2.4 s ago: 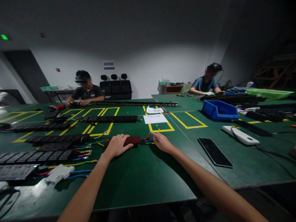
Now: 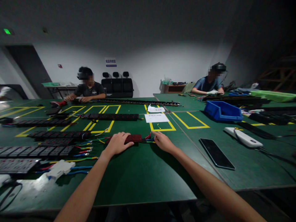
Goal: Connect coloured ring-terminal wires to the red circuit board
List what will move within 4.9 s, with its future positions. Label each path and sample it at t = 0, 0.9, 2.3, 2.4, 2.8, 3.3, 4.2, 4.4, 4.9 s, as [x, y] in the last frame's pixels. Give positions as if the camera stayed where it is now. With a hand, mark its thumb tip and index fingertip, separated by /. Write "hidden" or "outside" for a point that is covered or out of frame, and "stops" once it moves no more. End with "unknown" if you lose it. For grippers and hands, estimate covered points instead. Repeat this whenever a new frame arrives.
right hand: [155, 137]/[150, 132] [155, 137]/[151, 132] [155, 137]/[151, 132] [155, 137]/[151, 132] [155, 137]/[150, 132] [155, 137]/[151, 132] [159, 134]/[156, 132] [161, 133]/[160, 133] [158, 144]/[155, 141]

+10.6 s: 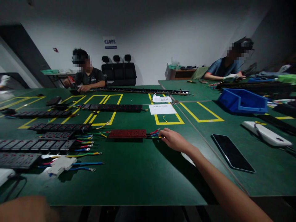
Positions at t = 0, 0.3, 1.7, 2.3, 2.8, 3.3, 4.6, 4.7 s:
red circuit board with coloured wires: [127, 134] [127, 134] [126, 135] [126, 135] [127, 136] [128, 135] [125, 128] [125, 128]
right hand: [163, 138]/[159, 138] [163, 138]/[159, 138] [161, 133]/[161, 133] [161, 133]/[159, 130] [162, 133]/[159, 131] [165, 131]/[160, 133] [162, 129]/[162, 126] [162, 129]/[162, 126]

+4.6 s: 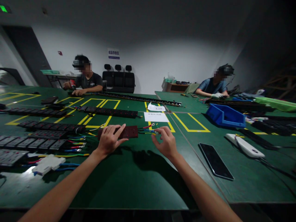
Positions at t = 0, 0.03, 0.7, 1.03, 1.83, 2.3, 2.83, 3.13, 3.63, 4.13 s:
right hand: [154, 135]/[154, 132] [154, 135]/[154, 132] [155, 134]/[153, 134] [154, 134]/[154, 127] [153, 134]/[153, 135] [149, 137]/[152, 140] [151, 131]/[153, 141] [151, 130]/[147, 138] [153, 129]/[146, 136] [152, 131]/[145, 136]

